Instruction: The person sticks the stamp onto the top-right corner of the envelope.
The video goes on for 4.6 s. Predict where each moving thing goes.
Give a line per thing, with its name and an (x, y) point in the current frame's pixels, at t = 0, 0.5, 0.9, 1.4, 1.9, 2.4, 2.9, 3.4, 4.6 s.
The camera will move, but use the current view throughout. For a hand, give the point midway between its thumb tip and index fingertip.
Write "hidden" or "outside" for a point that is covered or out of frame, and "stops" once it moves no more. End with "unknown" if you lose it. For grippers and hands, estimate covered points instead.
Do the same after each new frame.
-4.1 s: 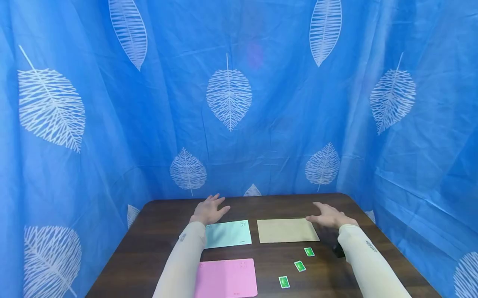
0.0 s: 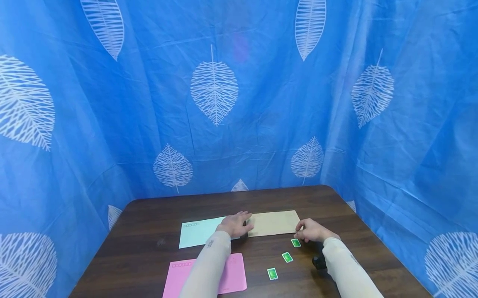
left hand: (254, 221) (259, 225) (261, 226) (260, 228) (260, 228) (261, 228) (260, 229) (261, 230) (262, 236)

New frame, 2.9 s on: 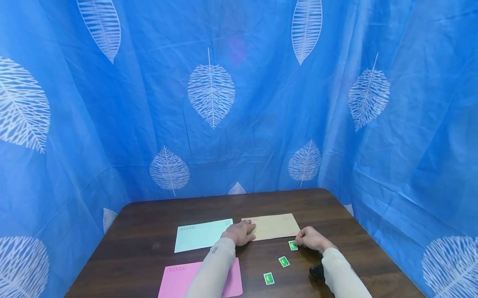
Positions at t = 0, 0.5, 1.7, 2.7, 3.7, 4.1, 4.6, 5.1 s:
tan paper envelope: (270, 227) (270, 226) (271, 231) (274, 237) (275, 241) stops
green postage stamp: (294, 245) (295, 245) (296, 239) (293, 235) stops
left hand: (257, 232) (257, 233) (258, 239) (258, 244) (259, 250) stops
right hand: (298, 246) (299, 245) (301, 238) (297, 233) stops

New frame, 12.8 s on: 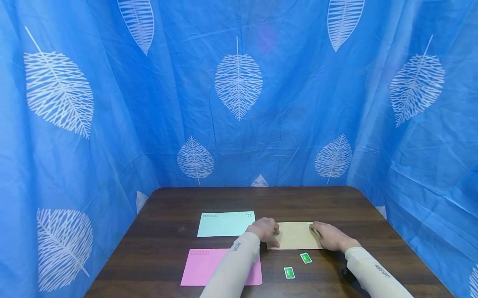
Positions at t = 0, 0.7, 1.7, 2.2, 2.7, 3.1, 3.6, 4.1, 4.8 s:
left hand: (280, 242) (279, 242) (280, 242) (280, 243) (280, 243) (281, 242) (278, 233) (269, 237) (254, 244)
right hand: (317, 233) (317, 233) (317, 232) (317, 225) (317, 228) (317, 228) (317, 233) (313, 238) (315, 251)

